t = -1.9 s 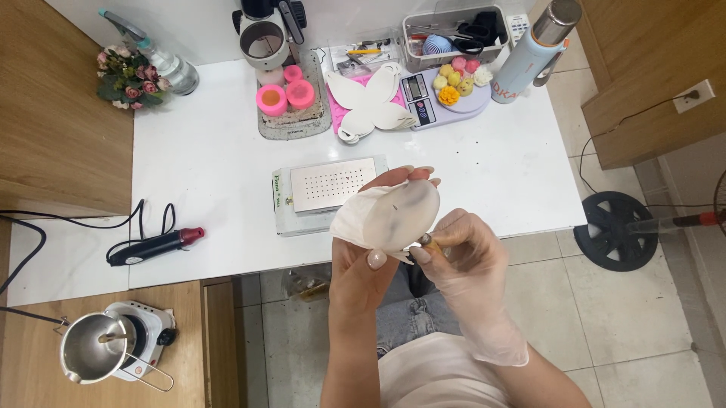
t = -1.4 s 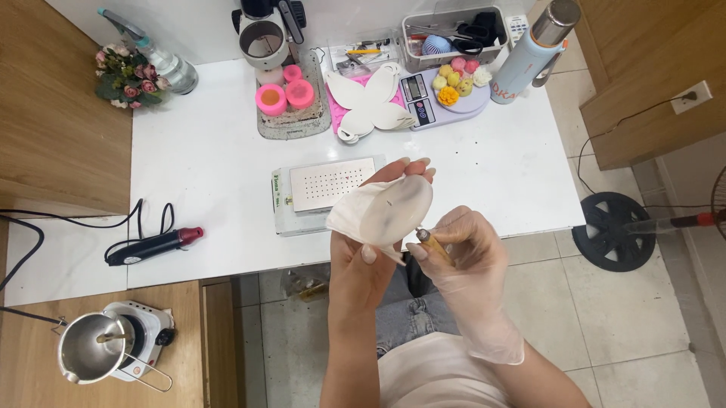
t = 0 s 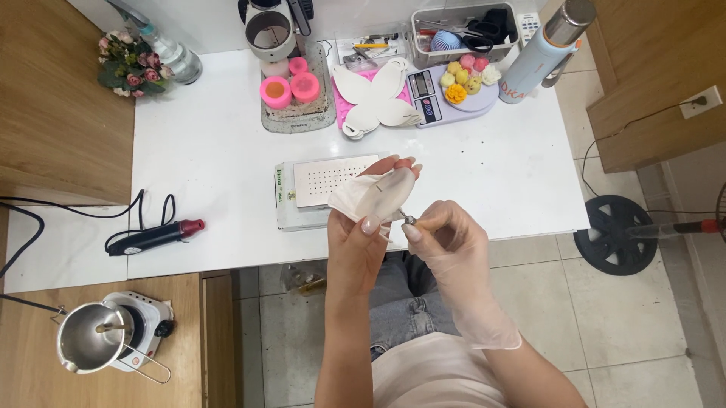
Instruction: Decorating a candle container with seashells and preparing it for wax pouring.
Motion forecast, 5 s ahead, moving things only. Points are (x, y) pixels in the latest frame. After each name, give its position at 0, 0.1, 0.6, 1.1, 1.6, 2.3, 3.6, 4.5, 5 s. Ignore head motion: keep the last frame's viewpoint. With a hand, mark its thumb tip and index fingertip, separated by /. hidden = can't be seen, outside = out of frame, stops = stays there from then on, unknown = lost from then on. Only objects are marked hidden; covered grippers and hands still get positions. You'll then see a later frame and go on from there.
round wax piece with seashells: (388, 196) (388, 196) (394, 200) (399, 204) (365, 186) (359, 189) (328, 169) (276, 197) (170, 357)
white tissue: (349, 198) (349, 198) (356, 200) (362, 206) (365, 212) (362, 217) (342, 198) (278, 227) (143, 383)
wooden-handled awl: (413, 222) (413, 222) (412, 223) (418, 220) (389, 207) (378, 205) (385, 218) (358, 229) (185, 286)
left hand: (380, 218)/(389, 161) (379, 217)/(387, 161) (388, 221)/(396, 166) (390, 225)/(402, 169) (331, 200)/(373, 160) (332, 200)/(369, 166) (299, 187)/(328, 154) (238, 215)/(284, 177) (128, 390)/(165, 338)
right hand: (408, 228)/(415, 234) (408, 228)/(422, 234) (414, 225)/(420, 235) (410, 226)/(425, 229) (394, 222)/(396, 214) (386, 224)/(393, 222) (399, 235)/(406, 238) (368, 235)/(365, 235) (190, 285)/(198, 292)

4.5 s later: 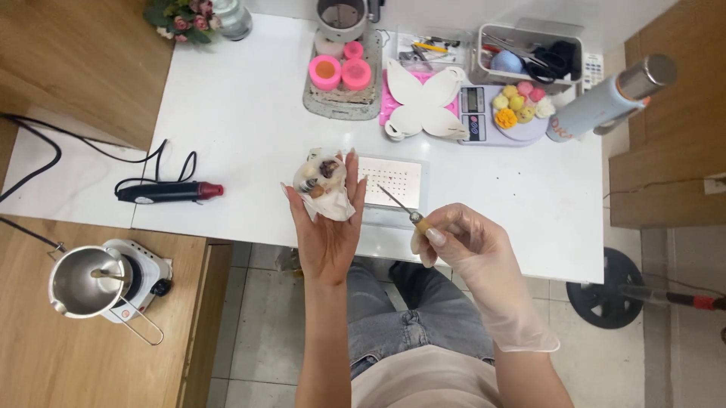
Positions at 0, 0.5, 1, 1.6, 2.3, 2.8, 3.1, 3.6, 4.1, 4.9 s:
round wax piece with seashells: (321, 175) (173, 324) (226, 245) (378, 181) (399, 166) (385, 159) stops
white tissue: (330, 205) (152, 348) (219, 273) (367, 198) (388, 181) (383, 174) stops
wooden-handled awl: (419, 221) (212, 252) (236, 216) (414, 152) (426, 138) (273, 218) (204, 287) (193, 292) (186, 296) (182, 300)
long gold spoon: (110, 275) (110, 275) (110, 275) (110, 275) (110, 275) (110, 275) (110, 275) (110, 275) (138, 285) (132, 267)
left hand: (282, 186)/(332, 156) (130, 353)/(171, 303) (200, 250)/(242, 231) (358, 171)/(369, 173) (373, 177)/(366, 160) (226, 282)/(204, 286) (198, 331)/(206, 327) (197, 311)/(219, 297) (196, 312)/(210, 307) (188, 314)/(185, 319)
right hand: (430, 229)/(424, 228) (220, 251)/(223, 260) (238, 217)/(236, 234) (387, 165)/(391, 168) (406, 152)/(413, 147) (273, 211)/(289, 227) (209, 283)/(212, 298) (194, 292)/(195, 295) (202, 287)/(213, 288) (204, 257)/(209, 252)

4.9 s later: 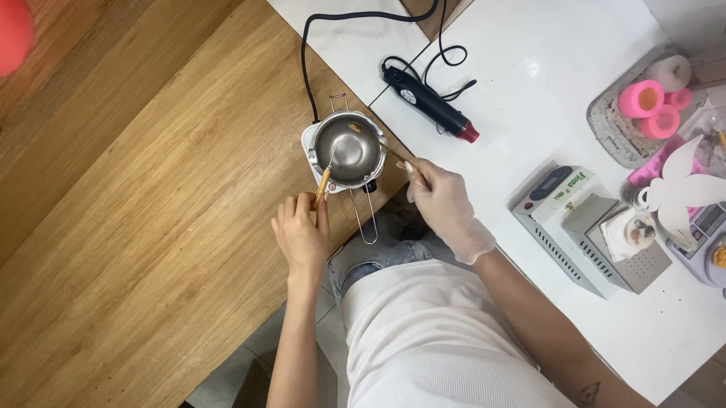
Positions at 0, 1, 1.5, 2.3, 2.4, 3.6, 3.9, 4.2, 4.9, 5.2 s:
long gold spoon: (383, 146) (376, 174) (378, 170) (375, 172) (374, 172) (371, 171) (372, 170) stops
right hand: (406, 174)/(403, 167) (412, 196)/(403, 178) (417, 194)/(407, 175) (410, 197)/(402, 178) (408, 197)/(401, 180) (403, 198)/(397, 176) (405, 199)/(398, 176) (408, 199)/(400, 176) stops

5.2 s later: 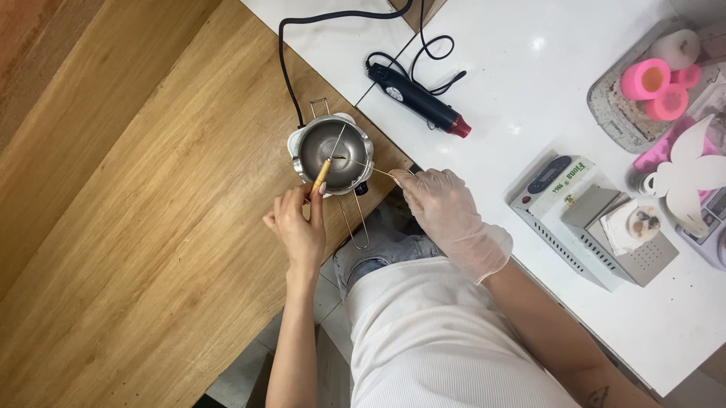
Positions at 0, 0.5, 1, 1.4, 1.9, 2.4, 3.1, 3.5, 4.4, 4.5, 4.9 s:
right hand: (405, 193)/(395, 170) (408, 191)/(399, 169) (420, 182)/(401, 160) (420, 173)/(404, 154) (422, 175)/(406, 157) (418, 185)/(401, 164) (417, 184)/(402, 163) (414, 184)/(399, 165) (409, 190)/(400, 172) stops

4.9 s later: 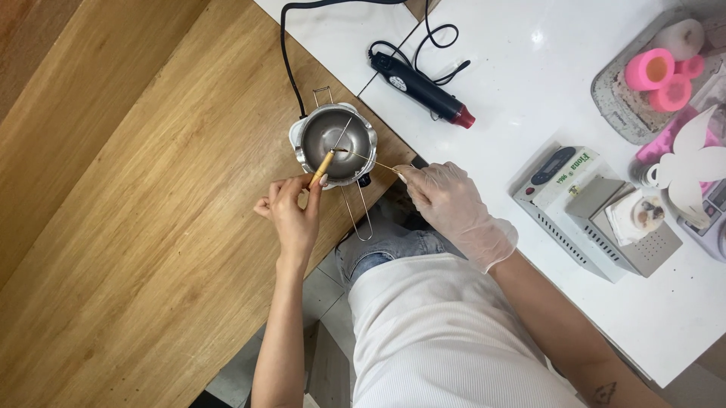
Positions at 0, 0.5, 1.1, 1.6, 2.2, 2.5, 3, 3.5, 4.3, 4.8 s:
round wax piece with seashells: (648, 213) (648, 213) (648, 213) (648, 213) (648, 213) (648, 213) (648, 213) (648, 213) (635, 216) outside
white tissue: (624, 222) (624, 222) (624, 222) (624, 222) (624, 222) (624, 222) (624, 222) (624, 222) (612, 215) (715, 187)
wooden-handled awl: (327, 161) (330, 162) (297, 154) (349, 153) outside outside (689, 129) outside stops
long gold spoon: (369, 160) (362, 160) (374, 152) (357, 142) (357, 142) (357, 142) (357, 142) (357, 142) (357, 142) hidden
left hand: (321, 183)/(314, 181) (323, 183)/(310, 189) (295, 177)/(312, 189) (323, 183)/(330, 203) (568, 215)/(560, 195) (574, 191)/(569, 189) (580, 196)/(566, 183) (580, 204)/(573, 183) (562, 208)/(554, 201) (634, 182)/(623, 182)
right hand: (408, 185)/(402, 168) (395, 184)/(393, 170) (404, 171)/(404, 167) (407, 159)/(413, 162) (624, 198)/(602, 190) (709, 183)/(708, 187) (639, 140)/(648, 143) (689, 183)/(699, 168) (610, 225)/(646, 193) (688, 218)/outside

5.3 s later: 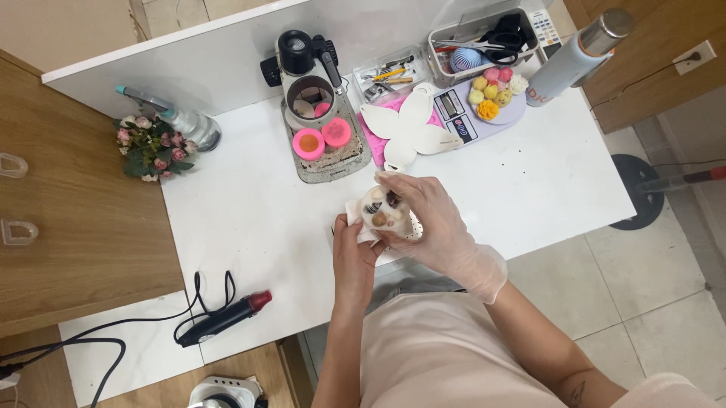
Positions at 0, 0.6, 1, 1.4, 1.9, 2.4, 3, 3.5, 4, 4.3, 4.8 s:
round wax piece with seashells: (385, 207) (400, 199) (400, 204) (397, 208) (397, 208) (395, 209) (356, 203) (354, 200) (370, 202) (385, 202) (391, 200)
white tissue: (360, 222) (364, 215) (378, 225) (377, 240) (385, 248) (384, 246) (365, 237) (359, 218) (378, 215) (393, 212) (398, 210)
left hand: (356, 218)/(363, 206) (364, 223)/(359, 234) (367, 220)/(367, 222) (365, 222)/(357, 204) (374, 233)/(383, 228) (374, 228)/(383, 228) (346, 223)/(356, 223) (346, 214)/(353, 218) (364, 215)/(362, 212) (378, 213)/(379, 209) (384, 211)/(383, 207)
right hand: (385, 241)/(384, 175) (390, 227)/(406, 164) (398, 234)/(404, 173) (393, 241)/(396, 172) (394, 239)/(388, 172) (394, 239)/(386, 175) (433, 226)/(437, 167) (478, 124)/(477, 113) (431, 67)/(431, 64) (408, 88)/(405, 79) (412, 83)/(409, 81)

